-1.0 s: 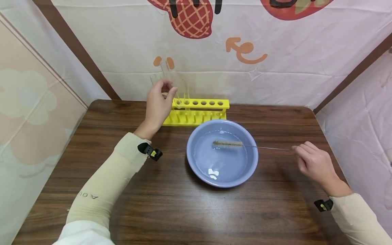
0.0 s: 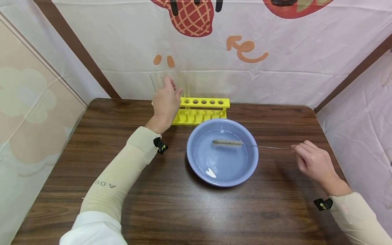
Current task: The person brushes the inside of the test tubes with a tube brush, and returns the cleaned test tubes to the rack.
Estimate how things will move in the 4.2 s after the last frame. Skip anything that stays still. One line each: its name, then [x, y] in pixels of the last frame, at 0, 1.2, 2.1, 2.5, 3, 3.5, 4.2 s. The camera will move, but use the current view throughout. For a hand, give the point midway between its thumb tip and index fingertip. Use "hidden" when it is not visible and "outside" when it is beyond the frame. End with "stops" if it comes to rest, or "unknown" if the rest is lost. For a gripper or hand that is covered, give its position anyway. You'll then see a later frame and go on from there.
clear glass test tube: [186, 92] [186, 92] [186, 92] [187, 90] [185, 82] [186, 96] [186, 104]
left hand: [170, 87] [169, 95] [178, 100] [179, 94] [181, 84] [185, 90] [180, 101]

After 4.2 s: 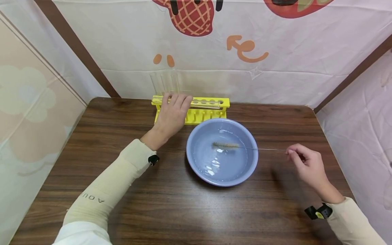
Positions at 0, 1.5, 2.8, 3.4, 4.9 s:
wire-handled tube brush: [254, 149] [262, 135] [260, 134] [243, 132] [215, 131]
clear glass test tube: [186, 103] [182, 123] [185, 125] [189, 126] [203, 129]
left hand: [180, 101] [183, 123] [188, 124] [192, 126] [207, 132]
right hand: [280, 153] [300, 137] [292, 138] [273, 136] [251, 144]

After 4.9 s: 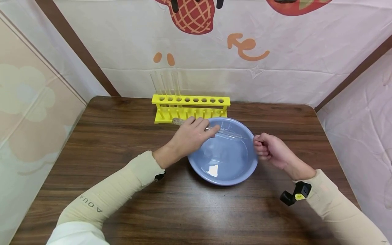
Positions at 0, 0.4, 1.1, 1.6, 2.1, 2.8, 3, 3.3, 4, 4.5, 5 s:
wire-handled tube brush: [216, 130] [215, 130] [230, 132] [235, 134] [234, 132] [240, 133] [242, 133] [246, 134] [251, 135] [248, 133] [234, 131]
clear glass test tube: [203, 128] [202, 127] [193, 126] [189, 125] [189, 124] [185, 123] [183, 122] [183, 122] [182, 123] [181, 123] [185, 123]
left hand: [208, 131] [206, 130] [196, 127] [190, 126] [191, 125] [186, 124] stops
right hand: [251, 143] [250, 143] [263, 143] [267, 146] [268, 145] [272, 143] [275, 142] [281, 141] [288, 140] [283, 139] [269, 134]

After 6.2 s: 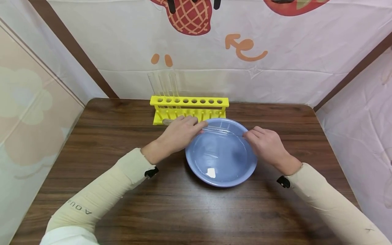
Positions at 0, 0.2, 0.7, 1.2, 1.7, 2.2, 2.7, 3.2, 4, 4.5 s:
wire-handled tube brush: [206, 127] [206, 127] [206, 127] [208, 128] [224, 132] [231, 133] [234, 133] [240, 134] [246, 134] [248, 135]
clear glass test tube: [195, 127] [195, 126] [196, 126] [196, 128] [189, 128] [186, 127] [183, 126] [182, 127] stops
left hand: [198, 128] [199, 127] [199, 128] [199, 130] [191, 129] [187, 129] [184, 129] [183, 130] stops
right hand: [235, 136] [234, 139] [241, 144] [243, 142] [259, 143] [268, 142] [271, 141] [276, 140] [284, 137] [286, 137]

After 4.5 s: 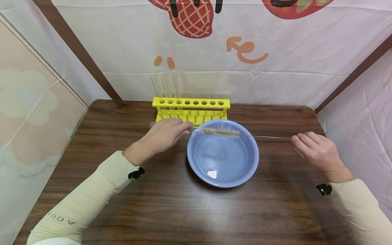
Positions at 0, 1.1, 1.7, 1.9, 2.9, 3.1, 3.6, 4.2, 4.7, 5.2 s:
wire-handled tube brush: [249, 135] [250, 135] [235, 132] [230, 131] [205, 129] [205, 128] [205, 129] [206, 128] [213, 129] [227, 130]
clear glass test tube: [181, 128] [181, 128] [185, 126] [185, 126] [194, 129] [194, 128] [194, 128] [192, 128] [189, 128] [185, 128]
left hand: [183, 131] [183, 129] [186, 127] [187, 128] [196, 131] [196, 131] [197, 132] [195, 132] [191, 132] [186, 130]
right hand: [287, 138] [289, 135] [271, 133] [266, 134] [239, 132] [236, 133] [239, 143] [239, 137] [245, 136] [255, 135]

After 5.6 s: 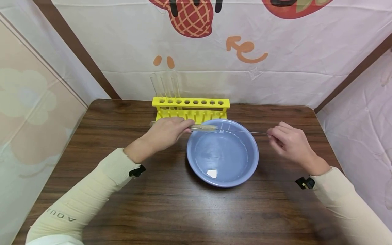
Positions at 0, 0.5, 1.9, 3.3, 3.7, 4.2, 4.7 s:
wire-handled tube brush: [228, 130] [237, 130] [247, 133] [254, 153] [252, 154] stops
clear glass test tube: [183, 127] [178, 126] [175, 128] [174, 124] [178, 107] [183, 88] [183, 81]
left hand: [185, 129] [180, 129] [178, 130] [174, 122] [177, 104] [180, 87] [179, 83]
right hand: [262, 135] [271, 135] [282, 137] [286, 151] [282, 151] stops

